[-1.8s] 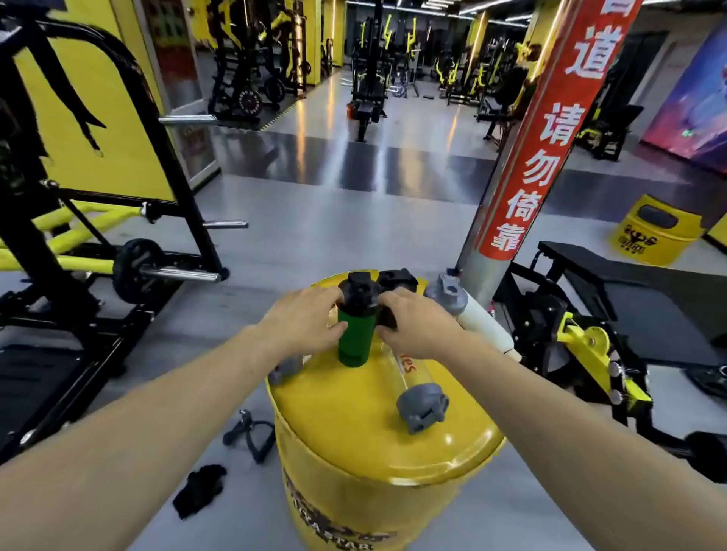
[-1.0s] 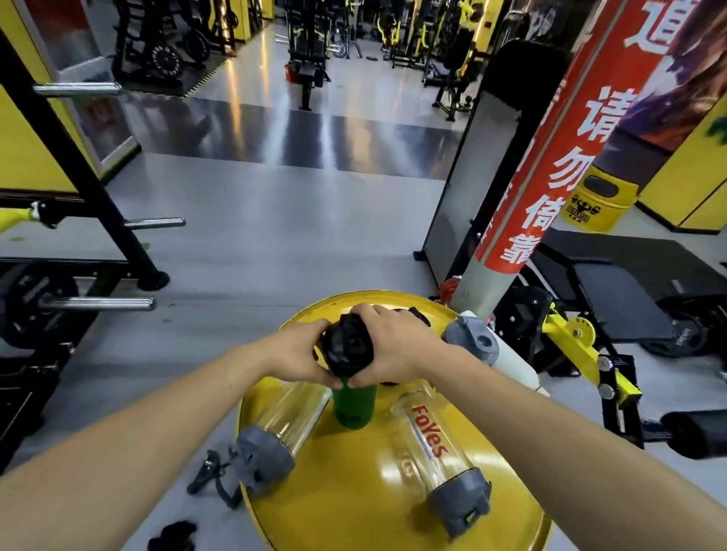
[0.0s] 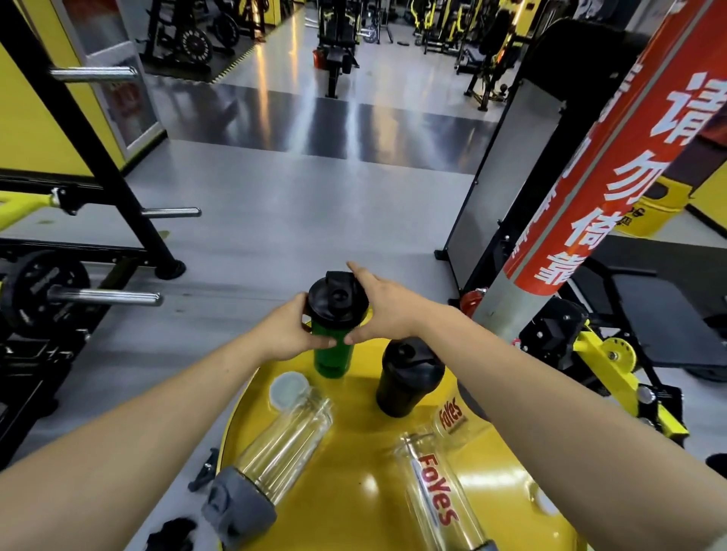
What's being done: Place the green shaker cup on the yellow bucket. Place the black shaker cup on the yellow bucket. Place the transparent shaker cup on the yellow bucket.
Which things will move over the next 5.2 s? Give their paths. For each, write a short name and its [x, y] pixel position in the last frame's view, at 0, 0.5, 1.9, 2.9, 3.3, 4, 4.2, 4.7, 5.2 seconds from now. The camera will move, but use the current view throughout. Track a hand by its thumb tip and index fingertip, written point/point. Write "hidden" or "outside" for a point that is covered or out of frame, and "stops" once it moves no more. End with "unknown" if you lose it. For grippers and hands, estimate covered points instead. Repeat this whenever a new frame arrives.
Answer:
black shaker cup: [407, 377] [407, 380] [418, 341] [416, 337] [417, 337] [407, 333] stops
small transparent shaker cup with gray lid: [460, 414] [460, 414] [480, 408] [463, 332] stops
transparent FoYes shaker cup with gray lid: [443, 500] [443, 500] [443, 500] [443, 500] [443, 500] [454, 531] [458, 535] [472, 484] [410, 412]
white water bottle: [580, 414] [580, 414] [580, 414] [580, 414] [580, 414] [542, 401] [540, 401] [531, 418] [531, 413]
left hand: [336, 346]/[319, 305] [335, 272]/[335, 265] [433, 315]/[427, 302] [435, 352]/[435, 320] [444, 353]/[447, 337] [418, 493]/[475, 473] [427, 498]/[477, 477] [444, 495]/[473, 433] [423, 467]/[401, 389]
right hand: [346, 340]/[352, 261] [377, 377]/[409, 342] [488, 424]/[468, 350] [471, 331]/[468, 274] [487, 316]/[488, 278] [555, 400]/[502, 390] [555, 397]/[502, 395] [544, 430]/[495, 398] [513, 437]/[510, 374]

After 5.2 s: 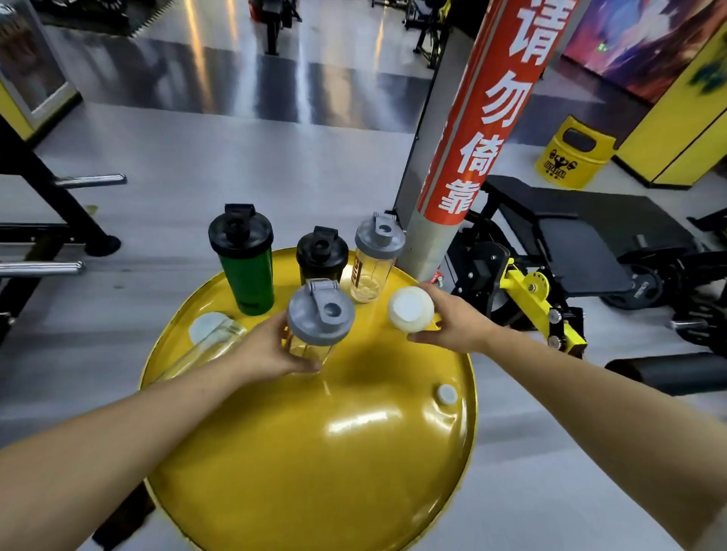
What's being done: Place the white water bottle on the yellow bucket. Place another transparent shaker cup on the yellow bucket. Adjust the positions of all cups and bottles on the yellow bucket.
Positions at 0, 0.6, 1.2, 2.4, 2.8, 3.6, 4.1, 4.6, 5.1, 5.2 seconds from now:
white water bottle: [411, 310] [394, 321] [396, 317] stops
transparent FoYes shaker cup with gray lid: [199, 356] [199, 356] [199, 356] [160, 414] [168, 353] [216, 329] [220, 338] [224, 339] [229, 340] [230, 341]
left hand: [324, 369]/[310, 311] [333, 365]/[305, 315] [328, 371]/[302, 320] [184, 378]/[170, 372] [152, 293]/[171, 323] [182, 297]/[198, 327] [193, 311]/[214, 326] [193, 312]/[214, 326] [186, 307]/[208, 330] [179, 290]/[197, 312]
right hand: [409, 340]/[409, 290] [379, 343]/[404, 302] [382, 358]/[405, 326] [221, 382]/[181, 350] [190, 386]/[212, 321] [221, 365]/[253, 312] [221, 370]/[253, 323] [225, 373]/[256, 320] [221, 381]/[265, 317] [230, 386]/[276, 324]

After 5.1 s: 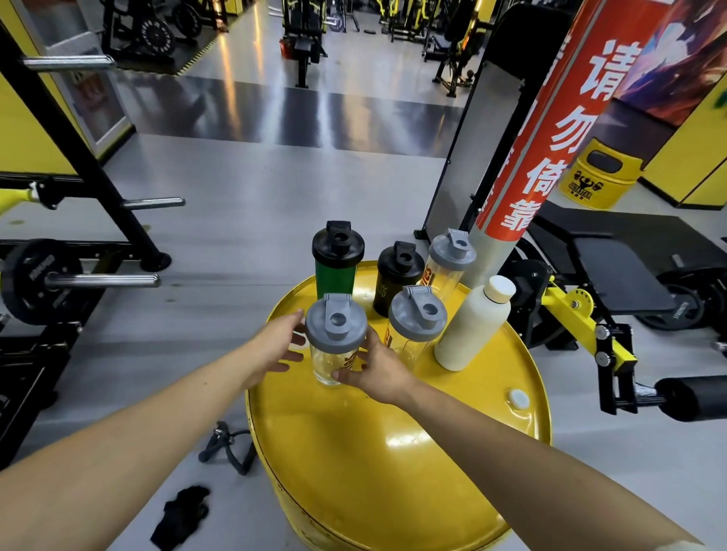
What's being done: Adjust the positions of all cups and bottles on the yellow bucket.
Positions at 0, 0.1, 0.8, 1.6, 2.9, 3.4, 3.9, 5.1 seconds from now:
left hand: [300, 309]/[311, 330] [295, 293]/[304, 315] [404, 269]/[404, 267] [389, 304]/[387, 312] [391, 324]/[391, 325] [409, 397]/[409, 399] [475, 384]/[450, 359] [482, 381]/[465, 334]
right hand: [330, 375]/[359, 321] [338, 380]/[367, 327] [435, 360]/[439, 338] [437, 354]/[437, 320] [428, 368]/[430, 328] [460, 374]/[454, 345] [494, 377]/[491, 353] [494, 379]/[484, 338]

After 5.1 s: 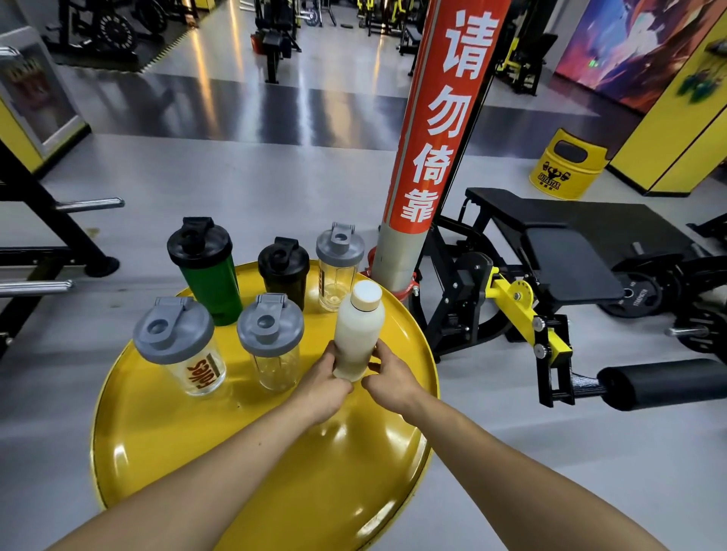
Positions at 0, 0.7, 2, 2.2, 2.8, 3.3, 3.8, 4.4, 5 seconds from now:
left hand: [349, 385]/[342, 335] [332, 266]/[321, 273] [327, 195]/[331, 239] [327, 196]/[331, 238] [309, 187]/[309, 220] [252, 174]/[264, 212] [266, 203]/[262, 241] [265, 208]/[261, 241] [241, 185]/[248, 194]
right hand: [369, 381]/[367, 338] [404, 308]/[391, 288] [367, 227]/[359, 246] [369, 227]/[360, 244] [369, 219]/[363, 234] [313, 195]/[308, 210] [304, 241]/[303, 255] [306, 243]/[307, 260] [269, 215]/[272, 213]

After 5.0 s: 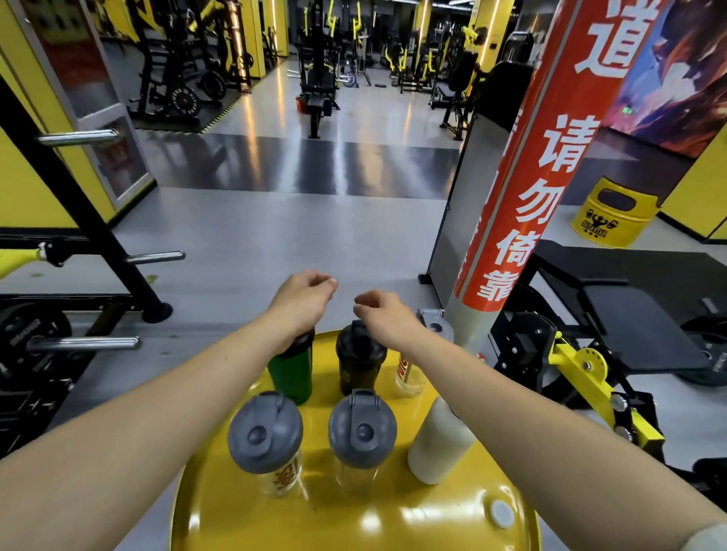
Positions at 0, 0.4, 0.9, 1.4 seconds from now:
left hand: [335, 278]/[338, 284] [249, 311]/[251, 309] [261, 336]/[262, 319] [262, 331]/[262, 316]
right hand: [358, 305]/[357, 300] [298, 329]/[304, 315] [294, 339]/[311, 317] [294, 339]/[311, 317]

